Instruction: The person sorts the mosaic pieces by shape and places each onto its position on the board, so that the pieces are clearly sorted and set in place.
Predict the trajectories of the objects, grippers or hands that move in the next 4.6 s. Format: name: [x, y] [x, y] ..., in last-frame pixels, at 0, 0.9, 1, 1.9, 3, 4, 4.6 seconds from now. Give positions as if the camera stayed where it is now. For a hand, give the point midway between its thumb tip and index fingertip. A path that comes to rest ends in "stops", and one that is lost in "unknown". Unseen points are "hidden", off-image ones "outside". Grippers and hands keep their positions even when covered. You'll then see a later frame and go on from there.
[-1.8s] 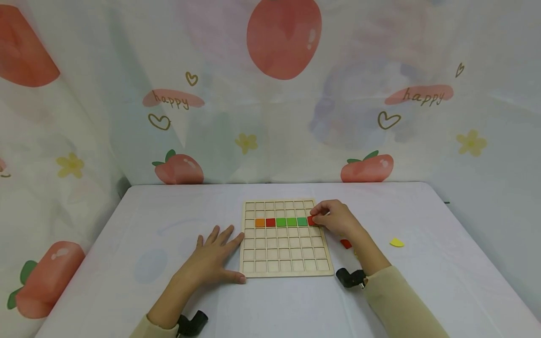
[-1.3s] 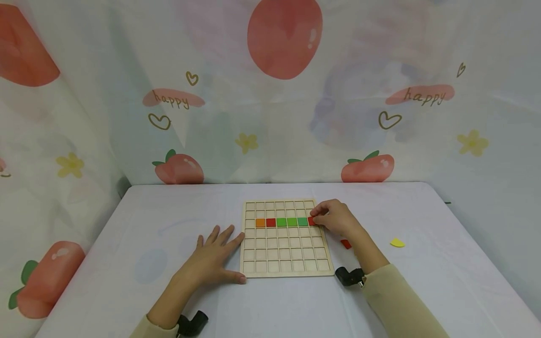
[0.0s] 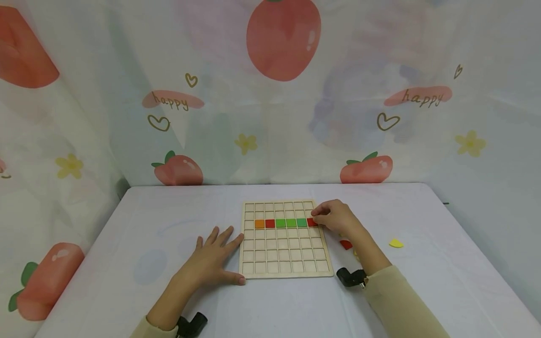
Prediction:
yellow quarter-circle tile: hidden [344, 234] [344, 234] [343, 232] [341, 231] [328, 225] [313, 223]
right hand: [322, 216] [340, 217] [342, 217] [351, 228] [349, 231] [336, 223] [322, 220]

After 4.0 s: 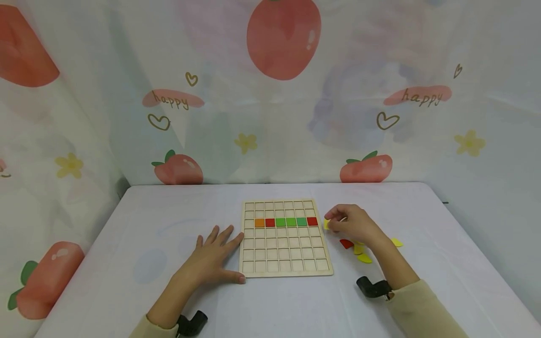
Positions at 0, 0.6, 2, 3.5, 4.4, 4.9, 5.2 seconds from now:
yellow quarter-circle tile: [328, 224] [313, 222] [280, 220] [261, 230] stops
right hand: [336, 222] [322, 219] [290, 218] [270, 227] stops

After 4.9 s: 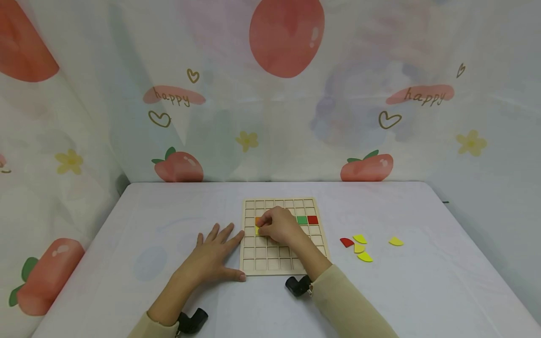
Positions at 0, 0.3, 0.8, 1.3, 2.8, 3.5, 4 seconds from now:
right hand: [268, 229] [268, 229] [272, 225] [290, 220] [348, 227] [350, 235] [352, 238]

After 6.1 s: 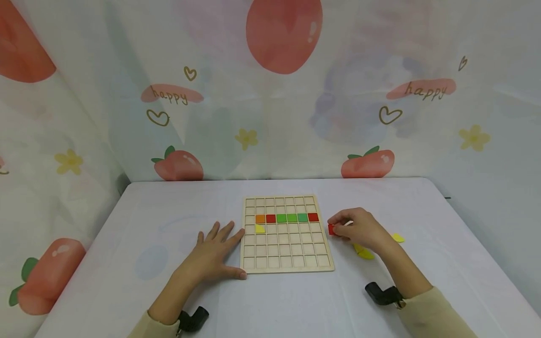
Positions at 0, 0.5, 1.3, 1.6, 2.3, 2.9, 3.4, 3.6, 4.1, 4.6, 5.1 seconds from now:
red quarter-circle tile: [332, 229] [322, 227] [297, 220] [290, 221] [276, 223] [272, 226] stops
right hand: [340, 226] [330, 224] [306, 219] [299, 219] [286, 220] [280, 224] [279, 225] stops

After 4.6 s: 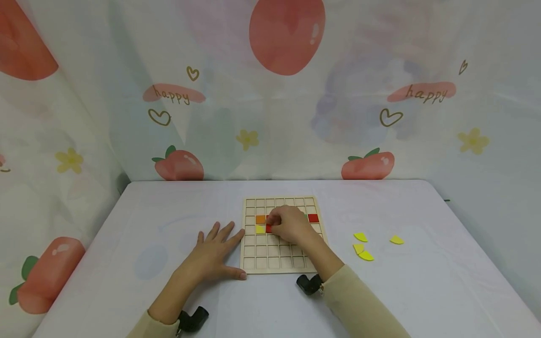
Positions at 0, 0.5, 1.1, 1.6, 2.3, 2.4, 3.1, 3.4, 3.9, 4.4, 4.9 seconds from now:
yellow quarter-circle tile: [360, 237] [360, 237] [360, 237] [360, 237] [360, 237] [360, 237] [360, 237] [359, 236] [358, 234] [355, 228] [345, 226]
right hand: [278, 227] [278, 228] [290, 220] [314, 219] [341, 220] [345, 221] [367, 228] [365, 233] [365, 235] [363, 225] [351, 223]

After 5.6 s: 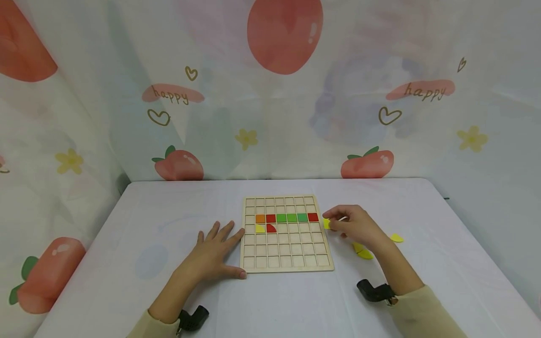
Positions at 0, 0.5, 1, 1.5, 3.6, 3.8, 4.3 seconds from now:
yellow quarter-circle tile: [328, 223] [315, 220] [303, 218] [295, 219] [281, 227] stops
right hand: [335, 220] [324, 217] [313, 215] [305, 216] [291, 224] stops

